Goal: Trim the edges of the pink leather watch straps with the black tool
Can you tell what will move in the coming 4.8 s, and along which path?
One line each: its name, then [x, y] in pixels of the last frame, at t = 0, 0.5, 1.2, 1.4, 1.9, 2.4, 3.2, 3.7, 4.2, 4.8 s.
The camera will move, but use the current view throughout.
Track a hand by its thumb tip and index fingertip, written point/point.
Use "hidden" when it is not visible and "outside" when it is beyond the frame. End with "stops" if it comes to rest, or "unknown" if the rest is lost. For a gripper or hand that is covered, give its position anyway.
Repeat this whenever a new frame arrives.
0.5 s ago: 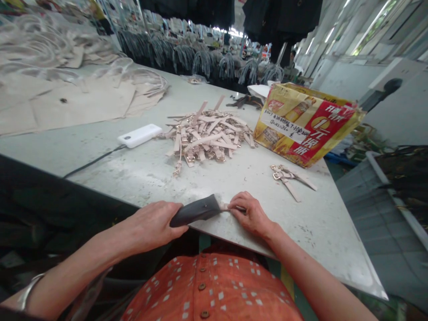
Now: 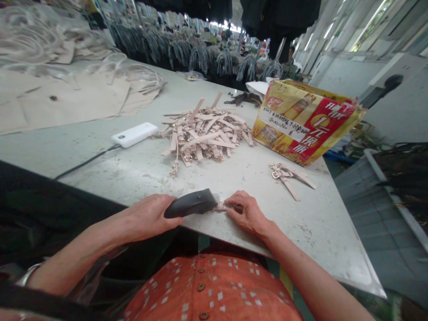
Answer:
black electric trimmer: [191, 203] [196, 206] [195, 206] [194, 205] [200, 205] [208, 203] [210, 205] [212, 192] [207, 197] [201, 203]
left hand: [182, 220]/[175, 222] [184, 223]/[177, 223] [183, 223]/[176, 222] [183, 222]/[177, 221] [189, 221]/[183, 221] [193, 218]/[187, 219] [197, 218]/[191, 218] [200, 206]/[194, 206] unknown
right hand: [227, 210]/[221, 209] [224, 207]/[222, 211] [226, 194]/[227, 201] [229, 193]/[226, 201] [228, 211]/[224, 207] [229, 214]/[224, 191] [231, 215]/[228, 186] [232, 215]/[228, 185] [233, 216]/[226, 201] [232, 215]/[229, 207]

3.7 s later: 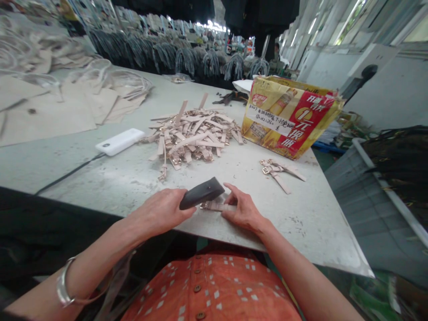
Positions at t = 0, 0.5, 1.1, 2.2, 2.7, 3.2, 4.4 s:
black electric trimmer: [203, 193] [198, 199] [192, 205] [169, 215] [172, 217] [175, 219] [193, 204]
pink leather buckle strap: [221, 206] [224, 208] [224, 208] [279, 160] [284, 162] stops
pink leather buckle strap: hidden hidden hidden hidden [189, 147] [200, 172] [219, 202]
right hand: [225, 215]/[220, 185] [226, 215]/[219, 201] [225, 215]/[222, 207] [274, 158]/[271, 158] [187, 151]/[179, 146] [200, 176]/[195, 173] [213, 207]/[212, 207]

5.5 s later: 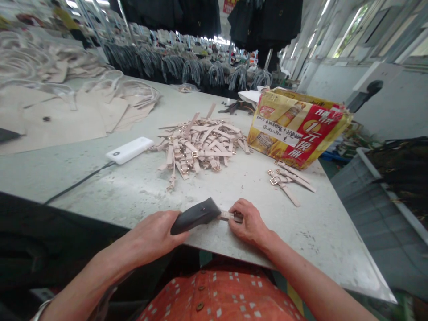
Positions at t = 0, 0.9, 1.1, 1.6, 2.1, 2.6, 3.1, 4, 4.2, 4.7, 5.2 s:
black electric trimmer: [196, 216] [207, 207] [210, 205] [188, 221] [196, 229] [196, 233] [211, 227] [196, 226] [206, 216] [190, 224] [188, 209]
pink leather buckle strap: [228, 216] [236, 210] [229, 212] [226, 221] [228, 222] [230, 222] [238, 218] [234, 218] [234, 218] [232, 219] [228, 219]
right hand: [231, 221]/[228, 218] [230, 219]/[227, 215] [229, 216]/[228, 214] [230, 223]/[226, 226] [225, 227]/[222, 226] [230, 227]/[224, 227] [235, 228]/[220, 198] [237, 226]/[220, 201] [237, 226]/[220, 202] [231, 228]/[218, 207] [230, 226]/[220, 215]

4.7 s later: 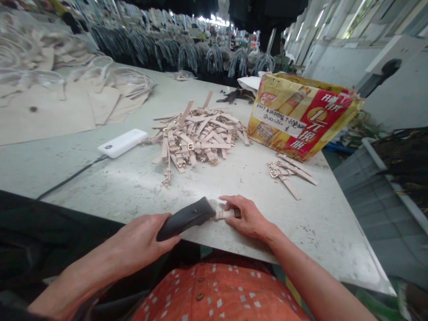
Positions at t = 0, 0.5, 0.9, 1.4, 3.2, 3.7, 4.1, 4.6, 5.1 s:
black electric trimmer: [187, 218] [185, 203] [192, 201] [183, 222] [192, 233] [189, 239] [185, 238] [179, 238] [185, 221]
pink leather buckle strap: [229, 213] [226, 213] [237, 204] [281, 171] [292, 170] stops
pink leather buckle strap: hidden hidden hidden hidden [202, 192] [201, 193] [206, 200] [235, 214] [227, 211]
left hand: [177, 235]/[171, 238] [178, 217]/[170, 222] [183, 216]/[177, 217] [170, 241]/[170, 239] [168, 259]/[179, 247] [166, 266]/[177, 253] unknown
right hand: [230, 222]/[216, 201] [228, 219]/[219, 209] [239, 209]/[232, 203] [265, 160]/[265, 161] [194, 187]/[195, 190] [195, 193]/[196, 198] [197, 216]/[207, 218] [248, 216]/[251, 218] [220, 214]/[217, 214]

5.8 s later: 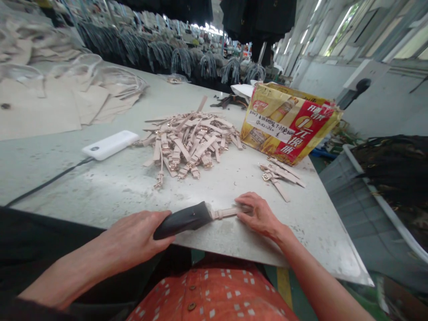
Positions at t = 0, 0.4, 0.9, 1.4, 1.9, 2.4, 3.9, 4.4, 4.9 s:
black electric trimmer: [184, 220] [183, 220] [182, 219] [196, 210] [232, 202] [239, 198] [238, 194] [200, 188] [176, 218]
pink leather buckle strap: [229, 212] [227, 213] [232, 210] [231, 210] [246, 206] [215, 215] [219, 213] stops
left hand: [170, 235]/[169, 233] [170, 234]/[169, 234] [172, 233]/[168, 233] [190, 224]/[184, 223] [223, 211]/[216, 207] [229, 208]/[223, 206] [229, 203]/[223, 199] [194, 200]/[186, 202] [163, 233]/[161, 232]
right hand: [237, 216]/[229, 205] [235, 212]/[234, 217] [258, 200]/[259, 204] [251, 203]/[252, 207] [253, 205]/[244, 194] [254, 206]/[245, 187] [206, 234]/[209, 210] [217, 230]/[211, 214] [211, 216]/[210, 218]

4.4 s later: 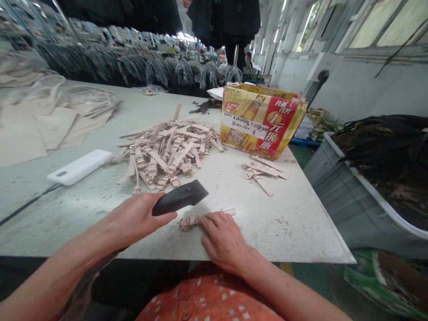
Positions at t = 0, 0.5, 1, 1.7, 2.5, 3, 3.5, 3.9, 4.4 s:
black electric trimmer: [181, 198] [159, 232] [161, 231] [160, 237] [164, 236] [182, 230] [190, 220] [180, 223] [191, 208]
pink leather buckle strap: [205, 218] [206, 220] [200, 220] [206, 224] [208, 222] [217, 220] [218, 218] [215, 218] [214, 216]
left hand: [174, 211]/[168, 214] [145, 251]/[143, 250] [147, 250]/[148, 250] [147, 258]/[143, 261] [151, 256]/[147, 259] [160, 251]/[161, 249] [175, 236]/[172, 233] [164, 241]/[163, 235] [177, 226]/[175, 223]
right hand: [204, 237]/[197, 222] [198, 224]/[196, 226] [201, 220]/[198, 223] [206, 230]/[199, 227] [214, 225]/[204, 223] [214, 227]/[207, 217] [217, 226]/[204, 204] [217, 225]/[205, 203] [217, 223]/[206, 200]

